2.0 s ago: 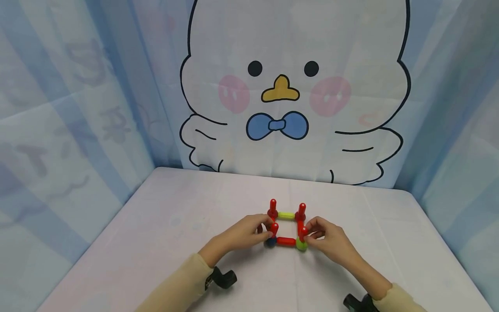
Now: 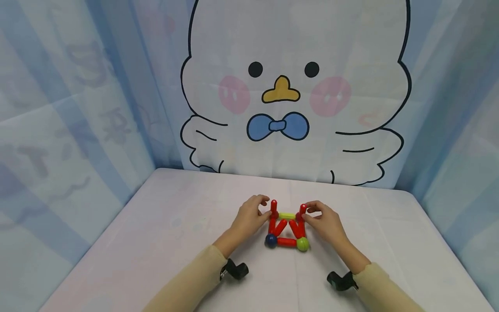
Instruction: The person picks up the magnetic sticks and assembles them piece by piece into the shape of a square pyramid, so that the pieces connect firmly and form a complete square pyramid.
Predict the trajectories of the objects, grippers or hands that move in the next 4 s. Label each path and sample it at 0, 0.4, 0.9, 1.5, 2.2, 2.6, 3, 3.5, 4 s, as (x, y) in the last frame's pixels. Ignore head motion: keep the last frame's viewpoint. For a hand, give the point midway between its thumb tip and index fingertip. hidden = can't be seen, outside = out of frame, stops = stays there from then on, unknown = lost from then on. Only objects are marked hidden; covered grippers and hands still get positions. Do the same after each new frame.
red magnetic stick: (274, 206) (275, 207) (277, 210) (280, 215) stops
green magnetic ball: (247, 224) (247, 224) (247, 224) (247, 224) (247, 224) (248, 224) (261, 216) (293, 214) (290, 215)
left hand: (272, 206) (275, 208) (278, 214) (279, 217) (249, 213) (253, 225) (266, 217) (294, 214) (283, 221)
right hand: (305, 210) (303, 210) (298, 215) (296, 217) (300, 219) (297, 223) stops

